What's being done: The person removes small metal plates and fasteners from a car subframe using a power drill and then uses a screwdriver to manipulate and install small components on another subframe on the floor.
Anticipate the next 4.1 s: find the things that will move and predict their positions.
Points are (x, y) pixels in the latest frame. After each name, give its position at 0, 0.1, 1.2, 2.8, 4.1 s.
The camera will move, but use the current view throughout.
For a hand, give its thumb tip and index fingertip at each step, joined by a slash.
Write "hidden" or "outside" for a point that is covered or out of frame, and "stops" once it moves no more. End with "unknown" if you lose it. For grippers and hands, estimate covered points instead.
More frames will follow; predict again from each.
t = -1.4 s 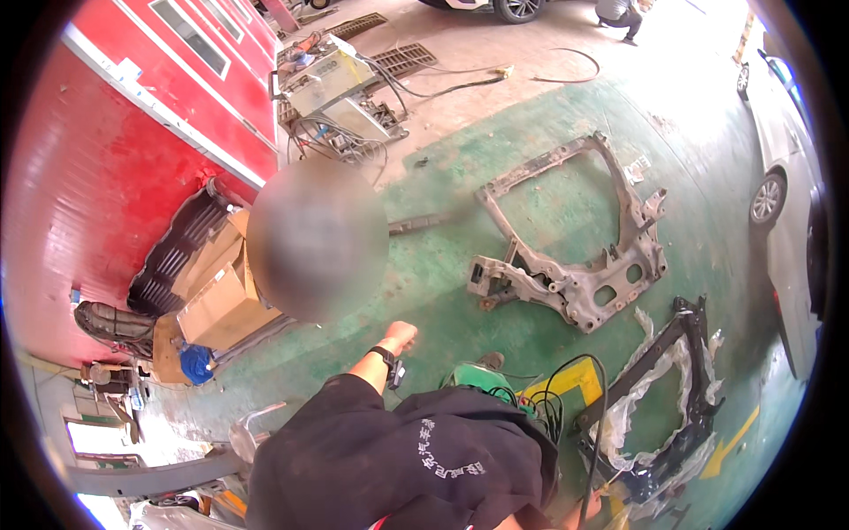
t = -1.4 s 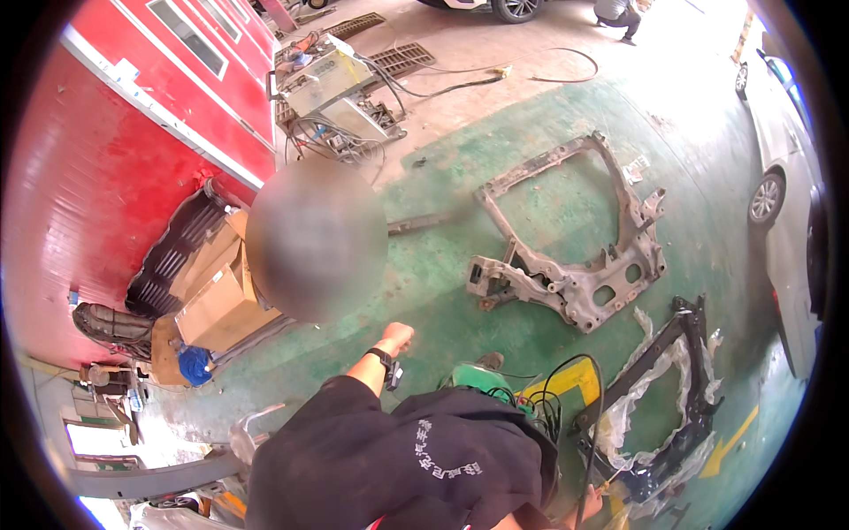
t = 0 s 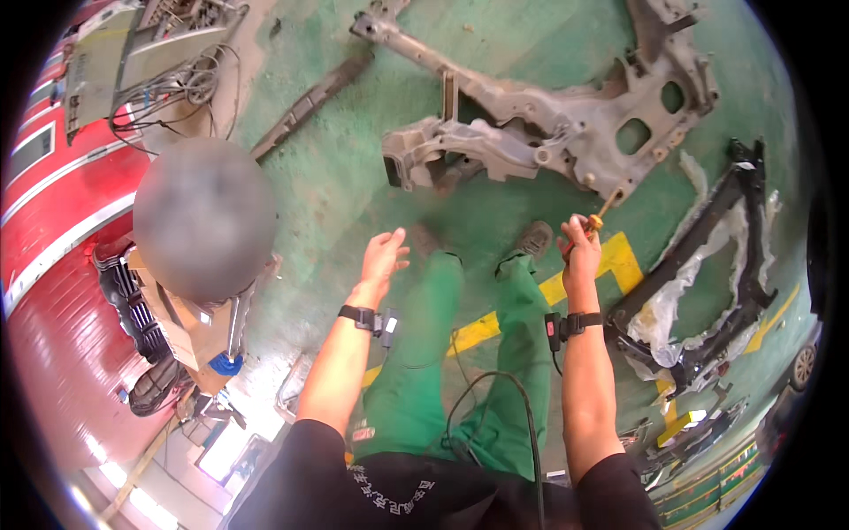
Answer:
flathead screwdriver with red and yellow handle: (596, 221) (578, 215) (522, 231) (491, 219) (523, 491)
left hand: (397, 233)/(391, 237) (408, 213)/(392, 219) (359, 149)/(340, 136) (469, 216)/(472, 227) (381, 204)/(369, 215)
right hand: (572, 222)/(573, 225) (560, 211)/(559, 212) (503, 230)/(505, 236) (479, 228)/(479, 234) (525, 493)/(517, 485)

